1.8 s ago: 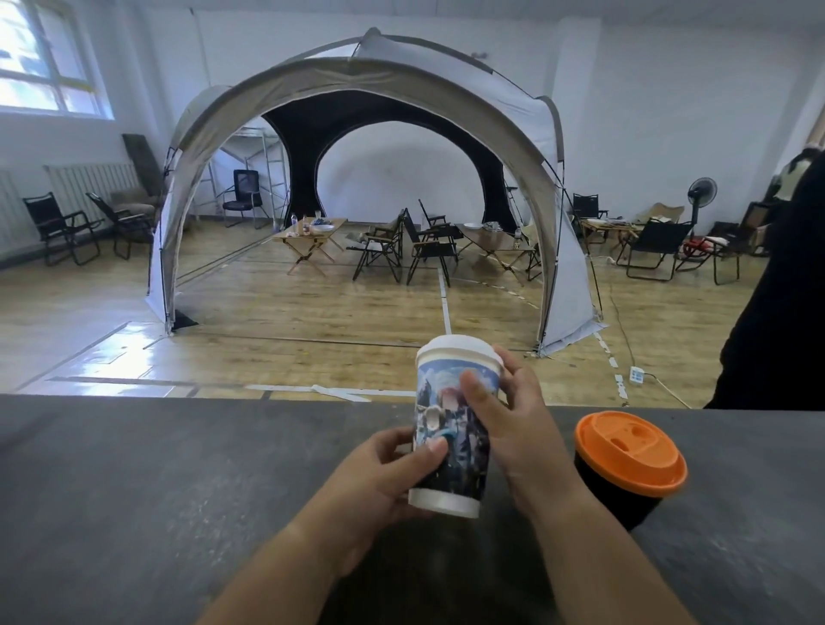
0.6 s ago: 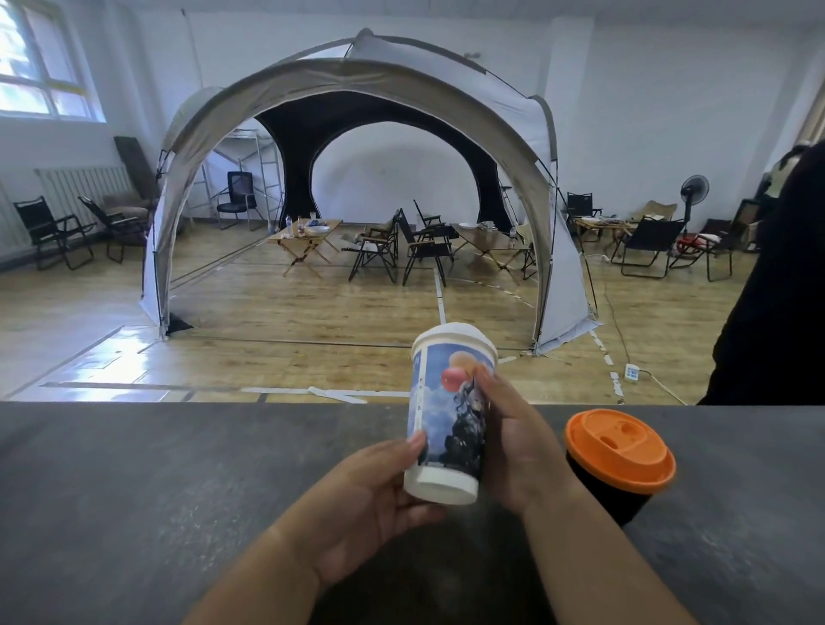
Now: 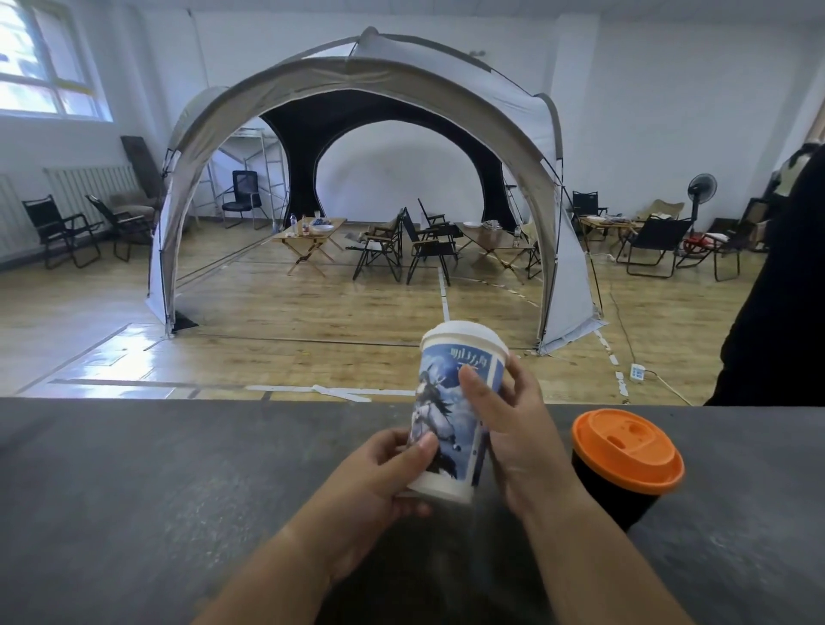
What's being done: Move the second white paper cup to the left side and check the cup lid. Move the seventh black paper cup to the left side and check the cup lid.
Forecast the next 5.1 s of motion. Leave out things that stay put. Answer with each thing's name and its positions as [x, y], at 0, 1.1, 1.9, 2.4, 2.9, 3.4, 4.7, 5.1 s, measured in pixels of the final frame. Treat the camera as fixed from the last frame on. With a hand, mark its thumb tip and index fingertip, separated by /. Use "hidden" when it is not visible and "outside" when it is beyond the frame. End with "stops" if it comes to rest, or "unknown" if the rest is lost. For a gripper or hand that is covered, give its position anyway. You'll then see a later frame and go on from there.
white illustrated paper cup with white lid: [455, 410] [453, 402] [444, 392] [448, 395] [429, 402] [424, 427] outside outside
left hand: [434, 437]/[442, 442] [433, 448]/[443, 447] [419, 430]/[436, 433] [424, 449]/[436, 434] [433, 458]/[404, 388] [430, 481]/[400, 408] outside outside
right hand: [455, 374]/[479, 352] [468, 372]/[459, 358] [463, 379]/[466, 359] [464, 375]/[448, 368] [437, 425]/[436, 365] [440, 476]/[421, 395] outside outside

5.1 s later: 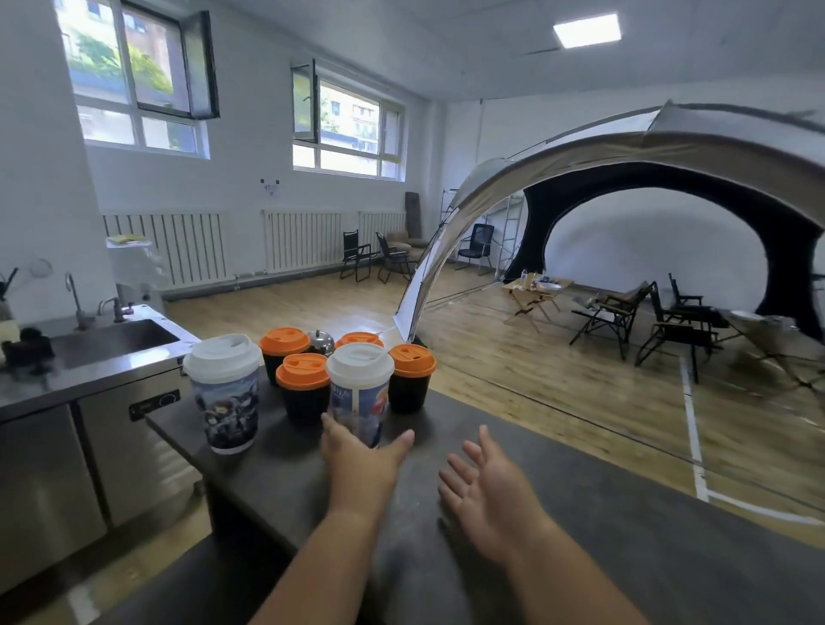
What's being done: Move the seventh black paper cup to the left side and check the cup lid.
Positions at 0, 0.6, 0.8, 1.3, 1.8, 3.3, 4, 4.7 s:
left hand: [413, 437]/[326, 410] outside outside outside outside outside outside outside
right hand: [476, 424]/[461, 439] outside outside outside outside outside outside outside

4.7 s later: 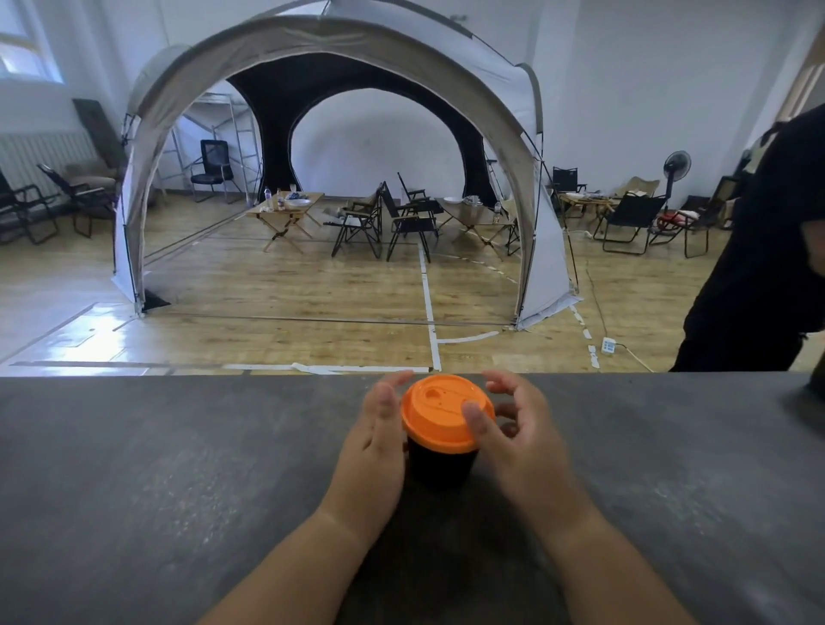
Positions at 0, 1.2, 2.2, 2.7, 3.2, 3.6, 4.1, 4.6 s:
black paper cup with orange lid: [445, 430] [446, 430] [482, 428] [474, 406] [477, 410] [479, 415] [474, 407] [471, 402]
left hand: [388, 383]/[420, 368] [403, 391]/[427, 381] [458, 413]/[469, 413] [451, 408]/[473, 419] [451, 409]/[474, 423] [472, 433]/[458, 418] [479, 427]/[448, 408] [469, 431]/[447, 408]
right hand: [458, 402]/[474, 374] [457, 408]/[469, 364] [508, 371]/[487, 365] [512, 363]/[490, 360] [507, 371]/[492, 363] [496, 376]/[496, 359] [497, 384]/[499, 354] [490, 382]/[505, 350]

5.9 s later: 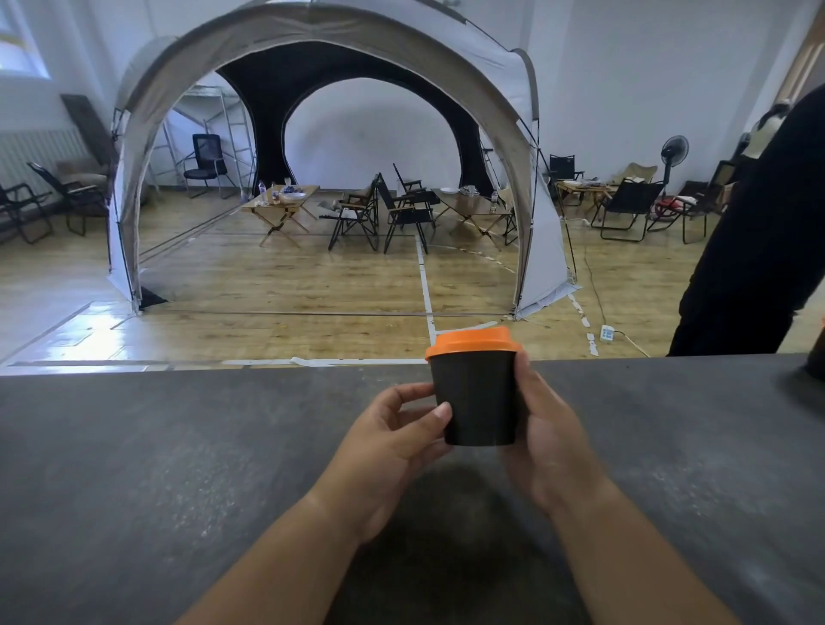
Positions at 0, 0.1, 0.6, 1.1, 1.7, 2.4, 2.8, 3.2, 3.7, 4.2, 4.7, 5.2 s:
black paper cup with orange lid: [474, 387] [475, 384] [470, 385] [456, 389] [437, 418] [440, 423] [436, 426] [431, 438] [389, 448] outside outside outside
left hand: [446, 416]/[442, 395] [443, 412]/[436, 389] [451, 417]/[447, 392] [454, 433]/[425, 366] [451, 406]/[413, 346] [431, 396]/[415, 350] [394, 375]/[431, 360] [401, 381]/[426, 358] [423, 424]/[392, 367] outside outside outside
right hand: [523, 355]/[474, 360] [520, 349]/[479, 351] [494, 362]/[487, 343] [500, 352]/[471, 346] [455, 395]/[452, 361] [434, 399]/[458, 355] [465, 381]/[451, 359] [464, 390]/[450, 363] [424, 405]/[417, 344] outside outside outside

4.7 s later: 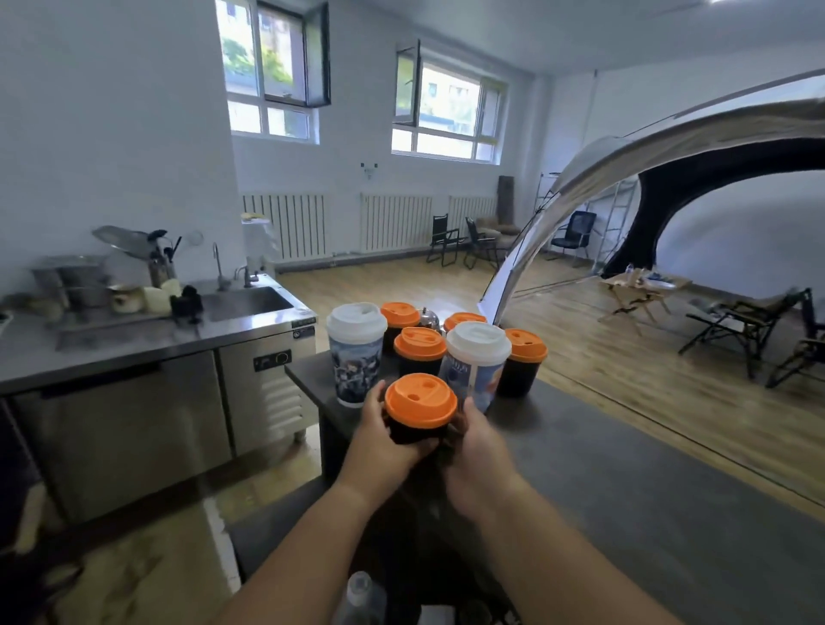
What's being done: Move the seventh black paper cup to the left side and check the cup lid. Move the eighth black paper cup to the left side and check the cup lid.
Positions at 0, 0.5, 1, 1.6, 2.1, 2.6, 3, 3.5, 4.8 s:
left hand: [439, 446]/[387, 379] [459, 479]/[405, 417] outside unknown
right hand: [461, 398]/[430, 400] [509, 422]/[486, 428] outside unknown

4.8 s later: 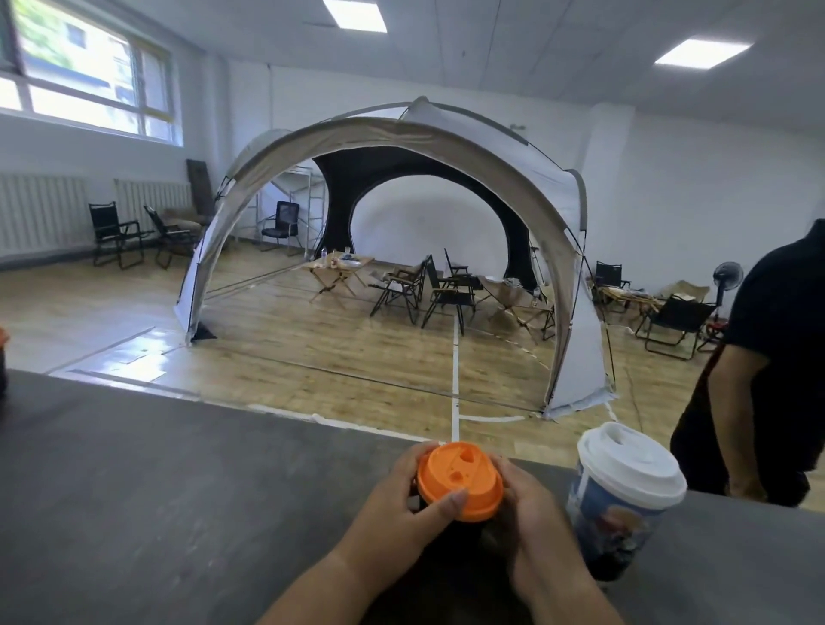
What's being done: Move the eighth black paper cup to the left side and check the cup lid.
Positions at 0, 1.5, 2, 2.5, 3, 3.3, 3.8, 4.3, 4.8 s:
black paper cup with orange lid: [458, 496] [442, 515] [441, 519] [445, 510] [440, 500] stops
left hand: [478, 501]/[450, 443] [408, 449]/[410, 436] [408, 442]/[431, 429] [406, 451]/[431, 431] [390, 434]/[425, 427] [408, 447]/[434, 448] [408, 446]/[433, 448] [409, 447]/[434, 439] [410, 439]/[429, 428]
right hand: [491, 457]/[467, 461] [462, 477]/[447, 452] [453, 476]/[437, 458] [482, 455]/[454, 453] [452, 470]/[464, 446] [424, 492]/[453, 437] [430, 484]/[461, 431] [449, 478]/[457, 432] [461, 461]/[454, 441]

